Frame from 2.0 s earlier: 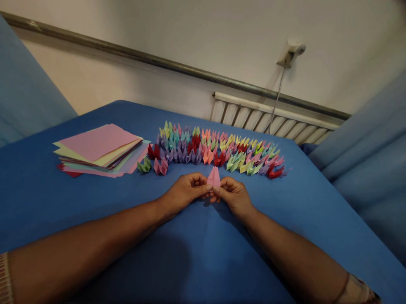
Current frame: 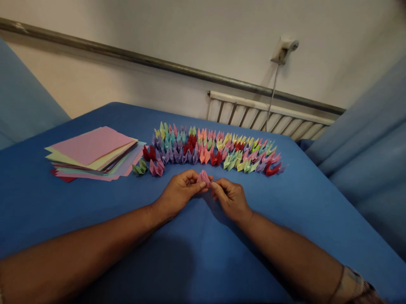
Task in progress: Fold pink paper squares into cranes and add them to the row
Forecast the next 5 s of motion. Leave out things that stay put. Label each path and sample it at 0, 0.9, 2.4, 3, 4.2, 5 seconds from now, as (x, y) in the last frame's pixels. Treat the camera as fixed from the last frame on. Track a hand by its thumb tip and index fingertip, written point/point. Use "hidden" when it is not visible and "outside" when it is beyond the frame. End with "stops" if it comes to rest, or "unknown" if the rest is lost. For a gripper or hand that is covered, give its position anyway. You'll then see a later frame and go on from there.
pink paper crane: (204, 179) (209, 187) (209, 190) (209, 189) (207, 186) (206, 190)
left hand: (209, 183)/(204, 185) (212, 192)/(212, 185) (213, 191)/(212, 195) (212, 188)/(210, 194) (210, 190)/(209, 196) (213, 184)/(209, 191)
right hand: (211, 185)/(210, 192) (217, 190)/(209, 182) (214, 187)/(215, 182) (214, 186)/(217, 187) (212, 188)/(211, 191) (215, 189)/(210, 191)

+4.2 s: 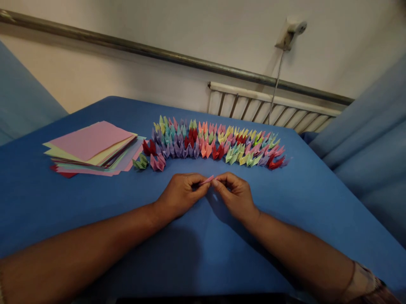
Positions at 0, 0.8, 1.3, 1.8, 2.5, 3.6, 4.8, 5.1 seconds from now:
left hand: (212, 184)/(211, 190) (214, 178)/(210, 185) (215, 178)/(210, 185) (216, 178)/(210, 186) (218, 188)/(210, 188) (214, 180)/(209, 185) (208, 179)/(206, 180) (208, 181)/(207, 179)
right hand: (214, 182)/(212, 185) (216, 183)/(211, 185) (214, 183)/(210, 185) (212, 185)/(208, 185) (214, 179)/(215, 187) (207, 186)/(210, 181) (205, 185)/(204, 192) (205, 187)/(203, 192)

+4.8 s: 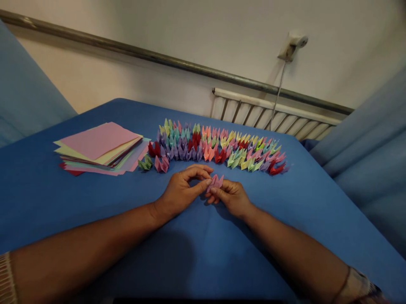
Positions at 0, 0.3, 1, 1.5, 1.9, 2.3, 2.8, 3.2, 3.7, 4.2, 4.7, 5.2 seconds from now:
left hand: (211, 182)/(210, 182) (211, 184)/(211, 182) (212, 184)/(209, 184) (210, 177)/(206, 178) (215, 182)/(213, 175) (215, 179)/(213, 192) (212, 184)/(207, 188) (218, 187)/(216, 177) (217, 180)/(212, 185) (219, 183)/(213, 190) (218, 187)/(213, 196) (218, 190)/(214, 194)
right hand: (209, 188)/(207, 194) (208, 189)/(206, 194) (208, 190)/(206, 195) (209, 187)/(208, 193) (210, 186)/(209, 193) (210, 187)/(209, 192) (212, 183)/(210, 186) (211, 185)/(208, 191) (206, 188)/(207, 198) (218, 182)/(215, 181) (218, 187)/(213, 178) (220, 188)/(216, 188)

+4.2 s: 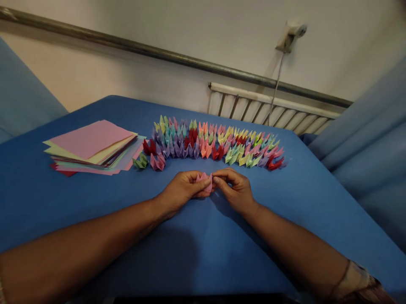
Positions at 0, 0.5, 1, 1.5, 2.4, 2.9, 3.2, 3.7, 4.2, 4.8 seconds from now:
right hand: (215, 179)/(211, 178) (215, 184)/(209, 175) (216, 184)/(212, 185) (217, 185)/(211, 185) (216, 184)/(212, 182) (216, 184)/(213, 183) (216, 186)/(213, 184) (217, 186)/(214, 183) (212, 188)/(210, 186) (212, 187)/(211, 187)

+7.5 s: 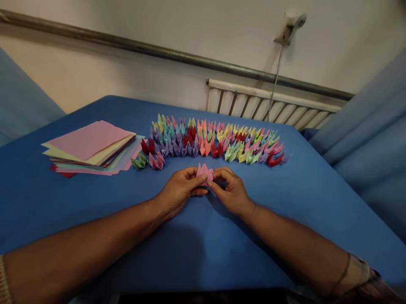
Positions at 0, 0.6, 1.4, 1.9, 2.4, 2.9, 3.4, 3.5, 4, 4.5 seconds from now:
left hand: (210, 176)/(209, 175) (214, 179)/(209, 177) (213, 182)/(209, 179) (210, 182)/(208, 181) (205, 182)/(204, 183) (194, 182)/(195, 184) (195, 183)/(195, 186) (196, 183)/(195, 186) (203, 181)/(202, 183) (202, 171)/(207, 167)
right hand: (209, 182)/(209, 182) (214, 177)/(215, 173) (214, 177)/(213, 179) (211, 182)/(211, 182) (213, 181)/(213, 183) (219, 181)/(218, 182) (220, 183)/(219, 186) (219, 183)/(218, 186) (210, 185)/(212, 175) (209, 183)/(207, 181)

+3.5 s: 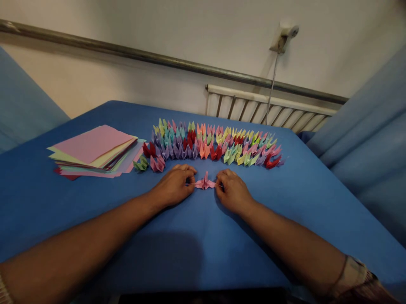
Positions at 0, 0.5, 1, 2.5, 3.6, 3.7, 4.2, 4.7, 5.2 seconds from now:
pink paper crane: (205, 182) (205, 182) (203, 181) (202, 190) (204, 183) (205, 183) (205, 184) (203, 188) (202, 193)
left hand: (195, 185)/(194, 188) (203, 183)/(202, 185) (202, 173)/(206, 169) (206, 177)/(204, 181) (202, 186)/(203, 187) (201, 185)/(202, 187) (203, 176)/(206, 175) (204, 189)/(206, 188) (201, 191)/(202, 190)
right hand: (218, 185)/(217, 187) (210, 186)/(211, 177) (209, 185)/(206, 183) (207, 189)/(205, 190) (210, 188)/(210, 189) (211, 187)/(211, 189) (210, 187)/(207, 190) (211, 190)/(207, 193) (209, 190)/(204, 193)

